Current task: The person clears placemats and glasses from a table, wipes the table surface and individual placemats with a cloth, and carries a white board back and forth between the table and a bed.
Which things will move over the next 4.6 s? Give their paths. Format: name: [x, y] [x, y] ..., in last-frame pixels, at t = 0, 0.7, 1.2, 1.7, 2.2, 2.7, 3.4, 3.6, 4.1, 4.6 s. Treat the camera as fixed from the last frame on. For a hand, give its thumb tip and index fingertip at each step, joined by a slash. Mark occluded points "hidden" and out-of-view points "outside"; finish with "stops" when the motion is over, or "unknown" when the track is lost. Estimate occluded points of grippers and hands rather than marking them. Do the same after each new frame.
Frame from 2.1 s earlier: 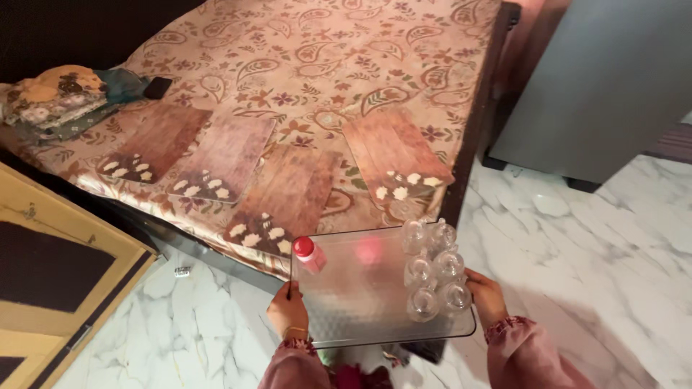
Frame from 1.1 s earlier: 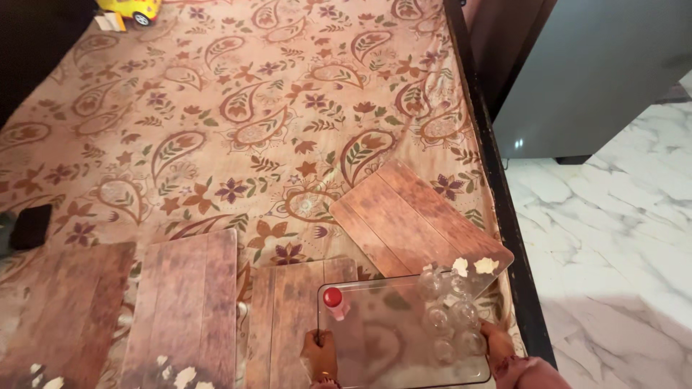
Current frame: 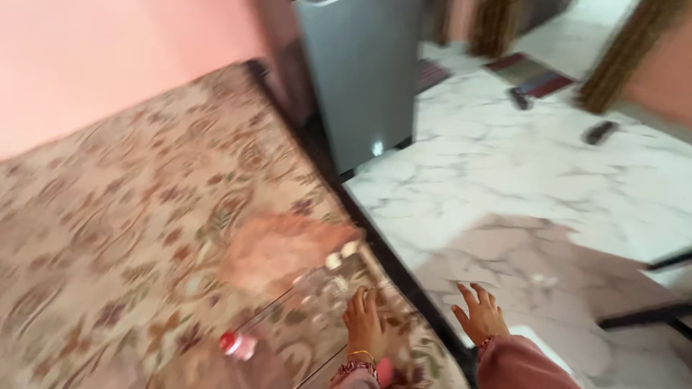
left hand: [382, 318]/[372, 286] outside outside outside outside outside outside outside outside outside
right hand: [455, 307]/[461, 283] outside unknown

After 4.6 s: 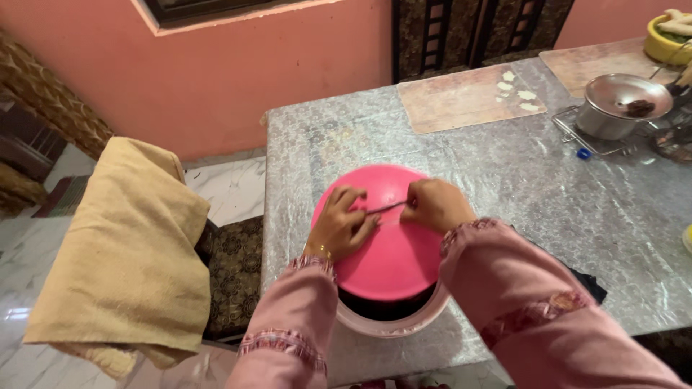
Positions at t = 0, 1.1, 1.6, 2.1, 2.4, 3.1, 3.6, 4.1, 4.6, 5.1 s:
pink casserole lid: [386, 229] [498, 181] [493, 230] [494, 227] [494, 227] [494, 227] [494, 226] [488, 158] [381, 243] [380, 262]
purple cloth: [386, 306] [394, 264] [392, 259] [385, 258] [384, 266] [389, 265] [389, 265] [389, 265] hidden hidden
left hand: [377, 221]/[366, 221] [388, 233]/[383, 201] [367, 256]/[372, 243] [384, 272]/[367, 239] [387, 277]/[368, 235] [394, 265]/[385, 231] [427, 214]/[426, 199] [328, 239]/[334, 223] [334, 240]/[321, 226] [345, 255]/[335, 234]
right hand: [408, 213]/[415, 208] [507, 171]/[524, 172] [511, 225]/[524, 221] [385, 286]/[378, 238] [389, 292]/[380, 243] [489, 240]/[493, 227] [532, 233]/[545, 229] [507, 142]/[513, 131] [435, 211]/[435, 202] [427, 267]/[440, 242]

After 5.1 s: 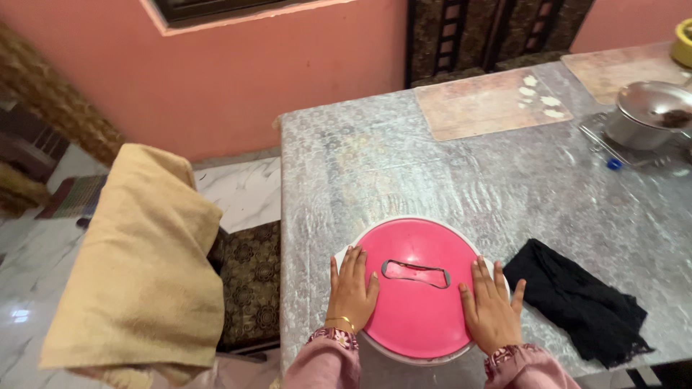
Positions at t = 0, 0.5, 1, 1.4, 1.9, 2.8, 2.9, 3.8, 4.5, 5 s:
pink casserole lid: [417, 286] [420, 284] [420, 284] [420, 284] [420, 284] [420, 284] [420, 284] [420, 284] [420, 284] [423, 273]
black cloth: [578, 303] [581, 299] [472, 233] [469, 227] [457, 247] [458, 316] [459, 313] [481, 265] [534, 263] [534, 263]
left hand: [376, 275]/[364, 251] [417, 279]/[402, 246] [372, 259]/[369, 241] [384, 261]/[376, 242] [350, 250]/[359, 236] [393, 276]/[390, 251] [393, 277]/[390, 251] [405, 278]/[387, 245] [411, 333]/[343, 300] [417, 348]/[345, 310]
right hand: [464, 290]/[477, 263] [540, 313]/[565, 292] [489, 259]/[484, 244] [439, 221]/[446, 216] [444, 262]/[445, 232] [438, 363]/[443, 330] [440, 356]/[447, 325] [480, 292]/[482, 258] [461, 303]/[486, 253] [466, 305]/[480, 250]

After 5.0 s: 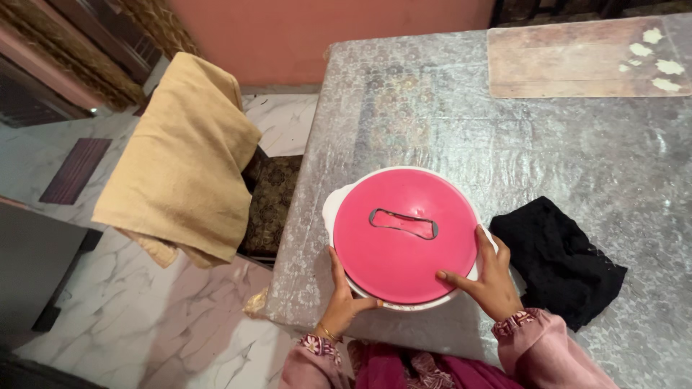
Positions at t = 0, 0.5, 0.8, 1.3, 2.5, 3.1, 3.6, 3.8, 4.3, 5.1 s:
white casserole pot: [404, 241] [405, 239] [406, 252] [313, 311] outside outside outside outside outside outside
pink casserole lid: [404, 234] [405, 233] [404, 246] [310, 306] outside outside outside outside outside outside
left hand: [379, 301]/[325, 248] [357, 205]/[325, 200] [352, 228]/[332, 229] [267, 305]/[256, 301] outside outside outside outside outside outside
right hand: [441, 277]/[482, 228] [453, 259]/[487, 219] [465, 254]/[474, 223] [379, 264]/[369, 244] outside outside outside outside outside outside

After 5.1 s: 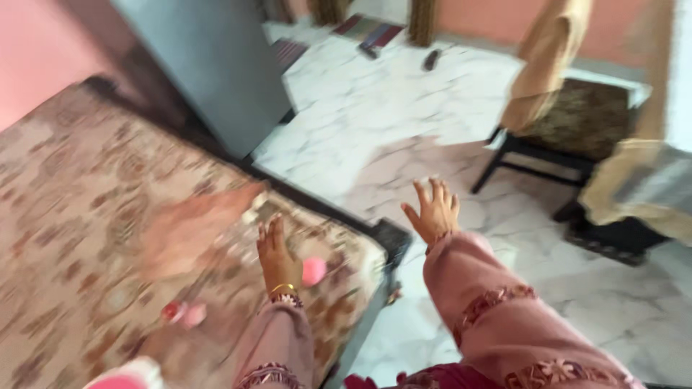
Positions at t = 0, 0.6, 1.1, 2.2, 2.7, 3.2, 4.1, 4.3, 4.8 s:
black cloth: outside outside outside outside outside outside outside [652, 116] outside
left hand: [299, 250]/[295, 223] [525, 180]/[548, 160] [583, 122]/[594, 108] outside outside [680, 126]/[680, 111] [597, 117]/[585, 130] [577, 104]/[570, 119] [603, 108]/[582, 114]
right hand: [404, 209]/[415, 184] [675, 216]/outside outside outside outside outside [673, 117]/[691, 95] [646, 145]/[646, 120] outside

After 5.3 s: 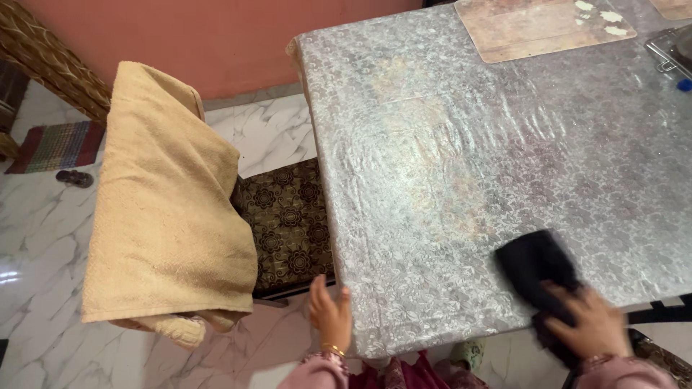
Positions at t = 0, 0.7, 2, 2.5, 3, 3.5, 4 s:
black cloth: [543, 281] [473, 251] [667, 197] outside [553, 207] outside [485, 209]
left hand: [346, 286]/[321, 274] [376, 289]/[352, 279] [470, 252]/[412, 231] [465, 254]/[405, 235] [466, 255]/[409, 236] [490, 245]/[430, 224] [405, 240]/[388, 228]
right hand: [543, 321]/[554, 284] [472, 288]/[475, 255] [657, 220]/[664, 197] outside [560, 230]/[555, 200] [690, 203]/outside [487, 238]/[475, 206]

